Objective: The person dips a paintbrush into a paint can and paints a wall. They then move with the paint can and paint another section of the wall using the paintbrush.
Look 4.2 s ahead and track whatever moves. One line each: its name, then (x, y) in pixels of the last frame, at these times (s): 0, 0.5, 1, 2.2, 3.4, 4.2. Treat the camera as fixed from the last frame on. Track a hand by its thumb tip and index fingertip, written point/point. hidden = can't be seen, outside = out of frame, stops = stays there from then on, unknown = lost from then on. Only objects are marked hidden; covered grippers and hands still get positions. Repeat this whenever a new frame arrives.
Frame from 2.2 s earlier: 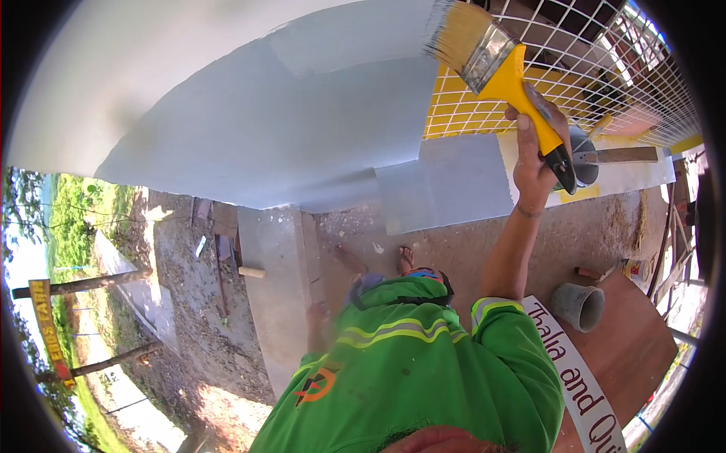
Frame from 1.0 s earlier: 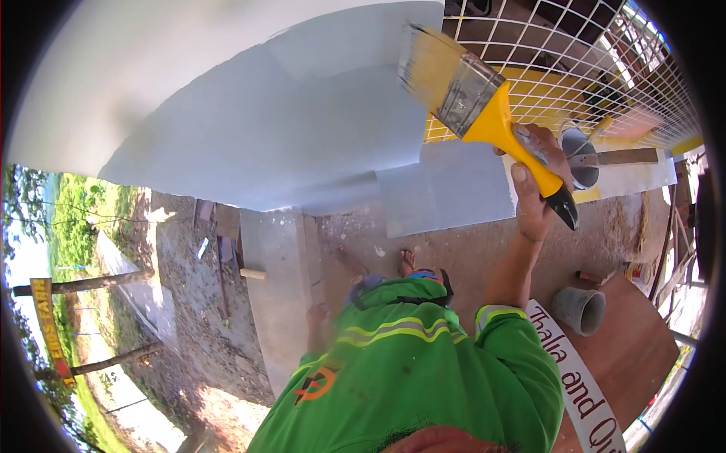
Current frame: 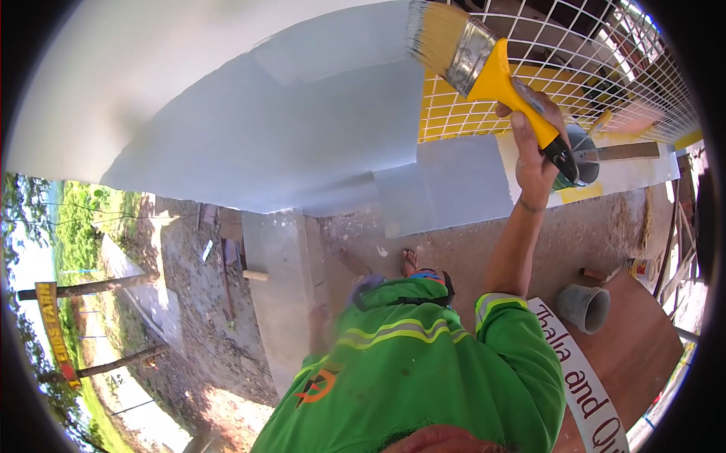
yellow-handled paintbrush: (495, 82) (517, 93) (473, 82) (521, 96) (517, 110) (421, 133)
left hand: (321, 304)/(324, 304) (320, 306)/(325, 306) (318, 305)/(322, 304) (319, 306)/(323, 305) (320, 305)/(324, 304) (298, 282)/(303, 287)
right hand: (515, 115)/(521, 96) (536, 132)/(541, 110) (498, 117)/(500, 90) (540, 134)/(544, 105) (544, 147)/(543, 121) (440, 179)/(445, 155)

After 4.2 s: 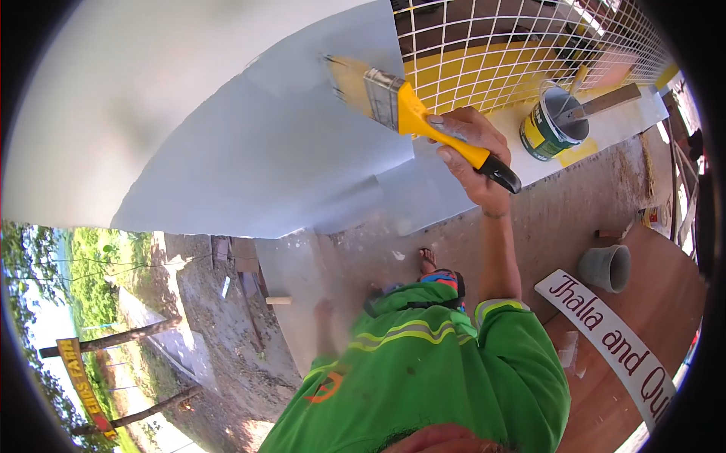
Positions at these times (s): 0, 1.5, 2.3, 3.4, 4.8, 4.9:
yellow-handled paintbrush: (413, 113) (270, 173) (497, 208) (582, 112) (592, 141) (594, 143)
left hand: (322, 297)/(328, 301) (285, 301)/(291, 304) (318, 293)/(323, 299) (381, 303)/(381, 309) (357, 300)/(363, 305) (352, 301)/(358, 305)
right hand: (439, 151)/(438, 127) (280, 204)/(265, 190) (506, 232)/(512, 218) (586, 113)/(584, 107) (604, 161)/(596, 149) (602, 163)/(594, 153)

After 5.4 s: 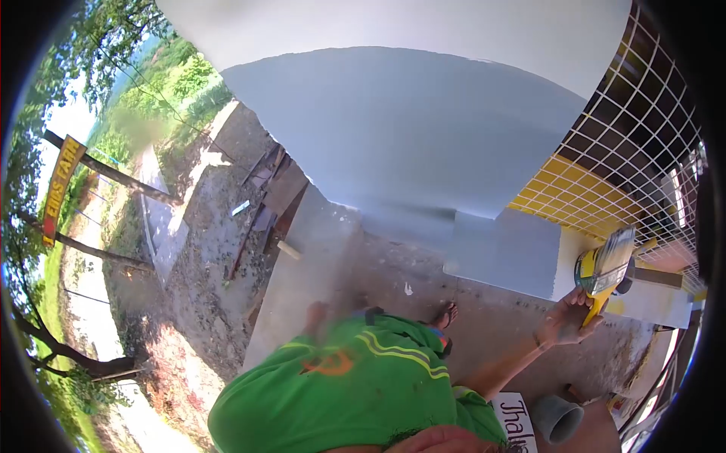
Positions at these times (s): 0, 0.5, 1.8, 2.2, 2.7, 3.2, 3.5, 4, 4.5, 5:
yellow-handled paintbrush: (601, 292) (402, 169) (374, 123) (446, 136) (382, 121) (398, 111) (402, 109) (411, 111) (433, 116) (391, 113)
left hand: (327, 302)/(327, 304) (280, 289)/(284, 292) (269, 301)/(271, 303) (269, 305)/(274, 307) (269, 295)/(272, 298) (272, 304)/(275, 307) stops
right hand: (603, 321)/(599, 299) (420, 214)/(430, 187) (380, 154)/(383, 136) (437, 165)/(443, 150) (387, 151)/(398, 135) (407, 141)/(413, 123) (408, 139)/(415, 125) (416, 141)/(423, 129) (435, 146)/(445, 135) (400, 144)/(404, 125)

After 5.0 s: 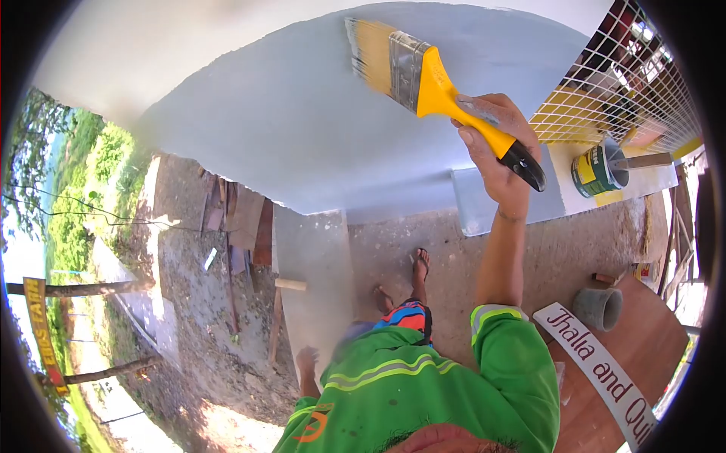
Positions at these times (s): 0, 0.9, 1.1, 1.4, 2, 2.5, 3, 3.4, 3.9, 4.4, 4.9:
yellow-handled paintbrush: (436, 93) (463, 77) (475, 76) (491, 79) (511, 80) (535, 85) (561, 91) (560, 148) (512, 134) (499, 145) (435, 114)
right hand: (460, 132)/(467, 107) (480, 114)/(494, 96) (493, 114)/(504, 96) (505, 114)/(517, 100) (529, 115)/(537, 93) (550, 120)/(558, 100) (569, 122)/(579, 110) (590, 184)/(584, 163) (558, 157)/(537, 153) (539, 192)/(540, 161) (434, 149)/(470, 132)

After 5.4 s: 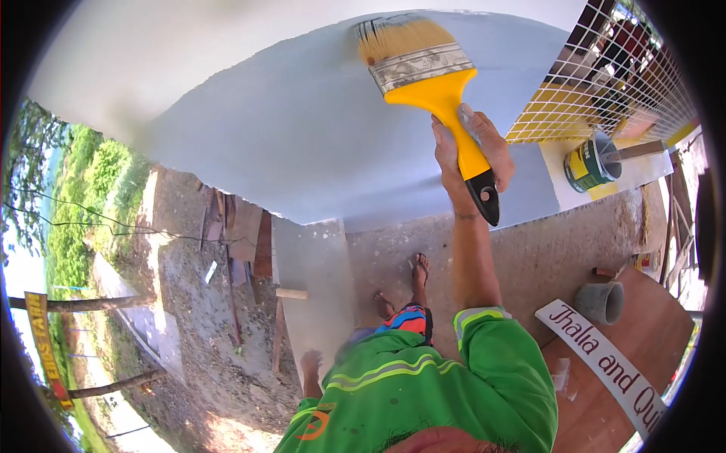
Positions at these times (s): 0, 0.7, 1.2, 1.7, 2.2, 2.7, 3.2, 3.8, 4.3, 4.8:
yellow-handled paintbrush: (438, 97) (472, 87) (484, 79) (489, 81) (499, 80) (506, 80) (520, 81) (534, 84) (541, 85) (549, 87)
right hand: (428, 124)/(464, 109) (467, 116)/(495, 104) (488, 110)/(509, 98) (493, 111)/(514, 99) (503, 111)/(522, 99) (510, 111)/(529, 99) (521, 110)/(541, 102) (537, 111)/(554, 101) (539, 111)/(560, 106) (547, 113)/(566, 107)

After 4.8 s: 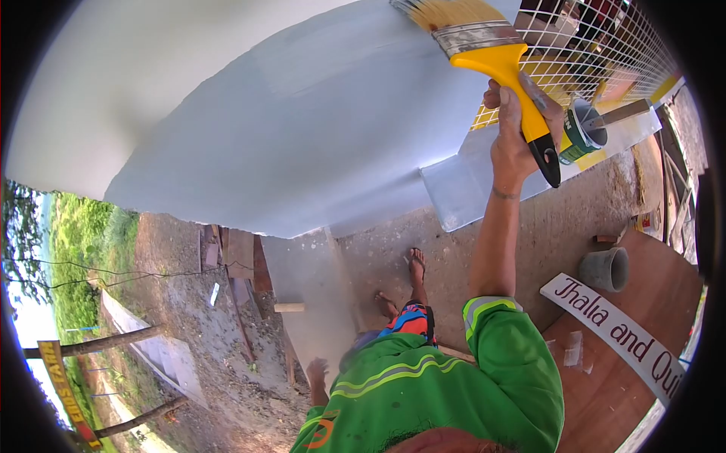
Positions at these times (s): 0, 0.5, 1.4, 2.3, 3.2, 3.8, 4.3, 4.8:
yellow-handled paintbrush: (498, 63) (509, 64) (541, 90) (328, 122) (338, 104) (343, 100) (360, 78) (394, 71)
left hand: (316, 356)/(322, 358) (316, 355)/(322, 357) (316, 344)/(321, 344) (308, 341)/(310, 339) (334, 348)/(339, 346) (351, 347)/(352, 345) stops
right hand: (500, 94)/(523, 83) (514, 92)/(534, 82) (536, 120)/(552, 106) (349, 158)/(348, 136) (379, 125)/(367, 105) (387, 121)/(376, 103) (394, 100)/(387, 81) (426, 94)/(423, 73)

